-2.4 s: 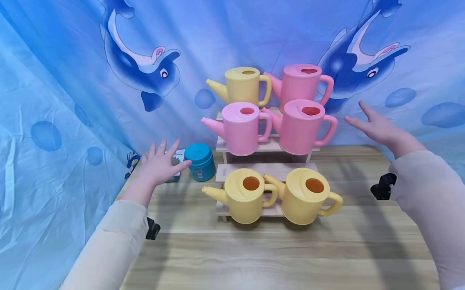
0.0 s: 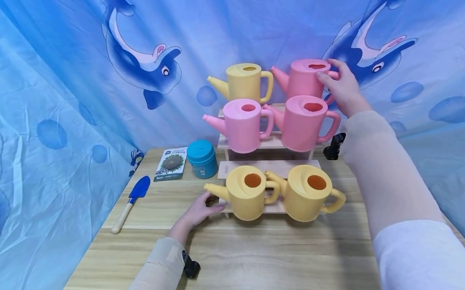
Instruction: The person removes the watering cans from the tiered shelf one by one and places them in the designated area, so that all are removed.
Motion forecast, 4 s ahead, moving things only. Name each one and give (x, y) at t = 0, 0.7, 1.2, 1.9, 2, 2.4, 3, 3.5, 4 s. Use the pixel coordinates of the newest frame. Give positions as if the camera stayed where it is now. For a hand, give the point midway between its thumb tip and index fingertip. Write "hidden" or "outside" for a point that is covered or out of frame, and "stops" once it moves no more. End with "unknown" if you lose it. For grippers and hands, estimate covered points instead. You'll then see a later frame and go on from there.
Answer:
dark pink watering can: (307, 79) (349, 88) (361, 121) (344, 151) (343, 153) (340, 153) (331, 145) stops
right hand: (324, 63) (373, 70) (380, 106) (359, 142) (358, 143) (352, 145) (371, 105) (326, 67) (269, 65)

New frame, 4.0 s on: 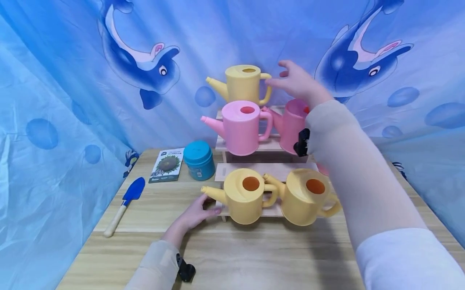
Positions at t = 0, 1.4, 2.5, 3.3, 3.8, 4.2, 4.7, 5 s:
yellow watering can: (243, 84) (241, 83) (284, 80) (299, 79) (304, 77) (320, 78) (365, 90) (387, 103)
right hand: (269, 67) (249, 65) (296, 63) (315, 63) (322, 64) (340, 64) (387, 77) (407, 96)

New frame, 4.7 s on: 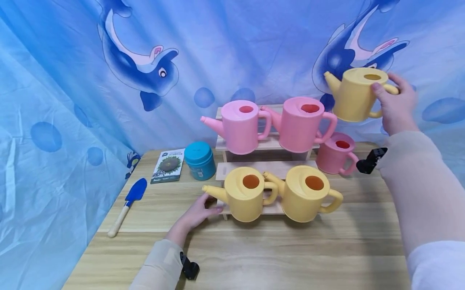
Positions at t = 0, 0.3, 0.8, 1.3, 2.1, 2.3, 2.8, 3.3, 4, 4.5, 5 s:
yellow watering can: (359, 94) (381, 106) (383, 141) (373, 154) (385, 151) stops
dark pink watering can: (301, 124) (301, 124) (301, 124) (301, 124) (301, 124) (301, 124) (301, 124) (301, 124) (306, 126) (314, 128) (328, 125)
right hand: (383, 76) (403, 94) (402, 126) (391, 147) (402, 145) (406, 132) (365, 107) (329, 105) (321, 107) (332, 110) (348, 110)

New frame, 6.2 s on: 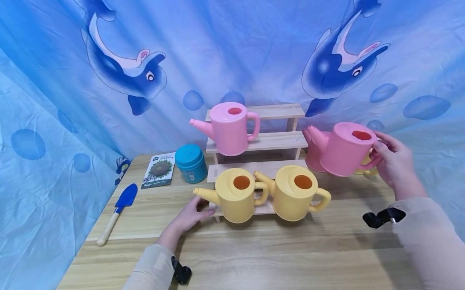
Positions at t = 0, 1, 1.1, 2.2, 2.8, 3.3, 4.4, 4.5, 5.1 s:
dark pink watering can: (346, 149) (335, 173) (334, 172) (334, 178) stops
light pink watering can: (230, 129) (230, 129) (230, 129) (230, 129) (230, 129) (230, 129) (241, 129) (245, 129) (268, 128)
right hand: (373, 136) (354, 164) (353, 164) (330, 126) (278, 110) (246, 108) (243, 111) (248, 111) (274, 109)

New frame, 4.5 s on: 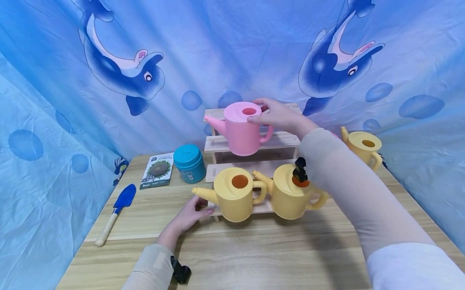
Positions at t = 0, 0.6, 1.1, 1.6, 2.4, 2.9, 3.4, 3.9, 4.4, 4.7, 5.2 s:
light pink watering can: (243, 129) (266, 127) (283, 126) (306, 125) (358, 133) (384, 147) (381, 166) (376, 174) (375, 175) (387, 173) (387, 173)
right hand: (245, 110) (271, 109) (290, 108) (317, 106) (377, 115) (408, 130) (402, 150) (394, 162) (394, 164) (391, 154) (345, 147)

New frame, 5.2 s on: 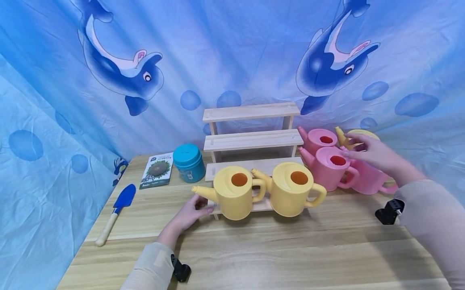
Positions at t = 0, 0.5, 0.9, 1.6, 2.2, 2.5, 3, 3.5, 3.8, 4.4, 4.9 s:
yellow watering can: (290, 189) (290, 189) (290, 189) (295, 190) (311, 190) (316, 189) (325, 188) (339, 192) (344, 196) (338, 196) (337, 197)
right hand: (343, 145) (309, 162) (299, 172) (302, 177) (320, 178) (326, 178) (334, 176) (349, 178) (351, 183) (348, 187) (329, 173)

